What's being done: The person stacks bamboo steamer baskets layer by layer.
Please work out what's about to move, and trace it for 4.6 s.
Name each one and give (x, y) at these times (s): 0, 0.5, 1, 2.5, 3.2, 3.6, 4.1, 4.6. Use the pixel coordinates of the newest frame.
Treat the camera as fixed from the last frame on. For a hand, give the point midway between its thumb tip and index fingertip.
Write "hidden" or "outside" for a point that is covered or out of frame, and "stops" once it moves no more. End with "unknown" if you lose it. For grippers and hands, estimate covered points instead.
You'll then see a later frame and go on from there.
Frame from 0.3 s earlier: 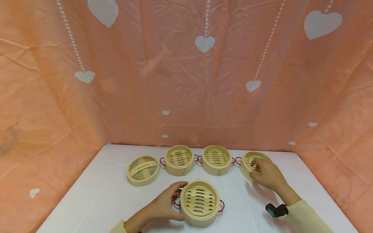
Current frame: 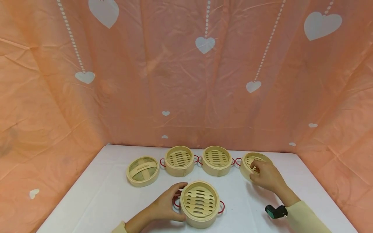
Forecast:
bamboo steamer basket with red handles: (256, 166) (256, 166) (257, 166) (254, 159) (242, 161) (236, 164) (225, 171) (216, 178)
right hand: (250, 173) (249, 172) (249, 172) (248, 165) (236, 169) (230, 173) (219, 181) (209, 189)

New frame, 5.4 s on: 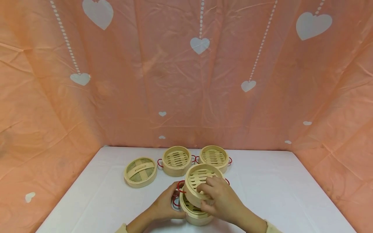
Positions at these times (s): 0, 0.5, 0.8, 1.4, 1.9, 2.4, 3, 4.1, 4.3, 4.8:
bamboo steamer basket with red handles: (205, 184) (202, 188) (201, 190) (200, 192) stops
left hand: (185, 198) (185, 199) (186, 198) (186, 198) (186, 198) (185, 199) (185, 198) (185, 190) stops
right hand: (198, 198) (195, 205) (193, 206) (193, 208) (193, 209) (192, 209) (192, 207) (214, 165) (216, 162) (217, 160)

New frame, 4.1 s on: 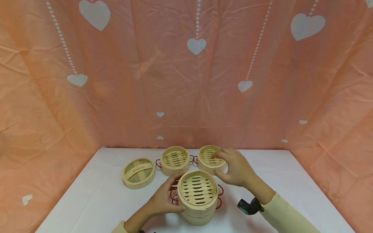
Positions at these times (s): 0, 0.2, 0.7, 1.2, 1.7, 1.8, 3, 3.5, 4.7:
right hand: (212, 164) (214, 161) (215, 159) (214, 158) (215, 155) (216, 151) (208, 162) (209, 166) (209, 166)

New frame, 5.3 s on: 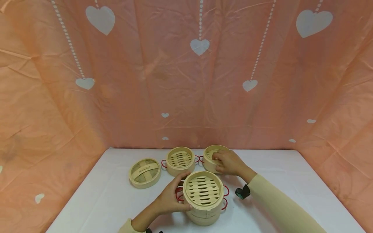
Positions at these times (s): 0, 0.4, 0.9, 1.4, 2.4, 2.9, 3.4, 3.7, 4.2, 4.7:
bamboo steamer basket with red handles: (217, 159) (219, 157) (219, 152) (220, 148) (212, 157) (206, 168) (205, 176) (204, 179) (203, 182) (203, 183)
right hand: (214, 164) (215, 162) (216, 158) (216, 155) (211, 169) (206, 181) (204, 189) (203, 193) (203, 197) (203, 199)

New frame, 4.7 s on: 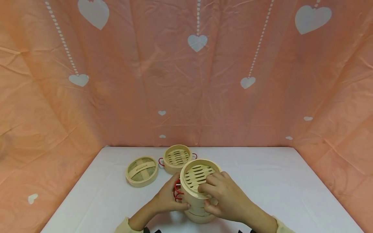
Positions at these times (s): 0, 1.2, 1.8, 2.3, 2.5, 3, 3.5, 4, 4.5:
left hand: (188, 187) (187, 186) (178, 173) (176, 167) (176, 166) (177, 162) (177, 163) (178, 165) (180, 167)
right hand: (201, 198) (203, 190) (211, 180) (212, 180) (213, 181) (213, 181) (212, 180) (209, 181) (209, 182)

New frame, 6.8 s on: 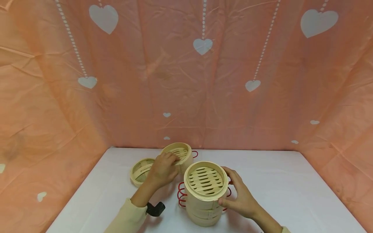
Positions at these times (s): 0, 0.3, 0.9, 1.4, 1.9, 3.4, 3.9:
bamboo steamer basket with red handles: (177, 157) (176, 152) (180, 149) (191, 155) (203, 166) (206, 173) (207, 173)
left hand: (175, 165) (175, 160) (177, 160) (186, 168) (196, 179) (200, 188) (201, 189)

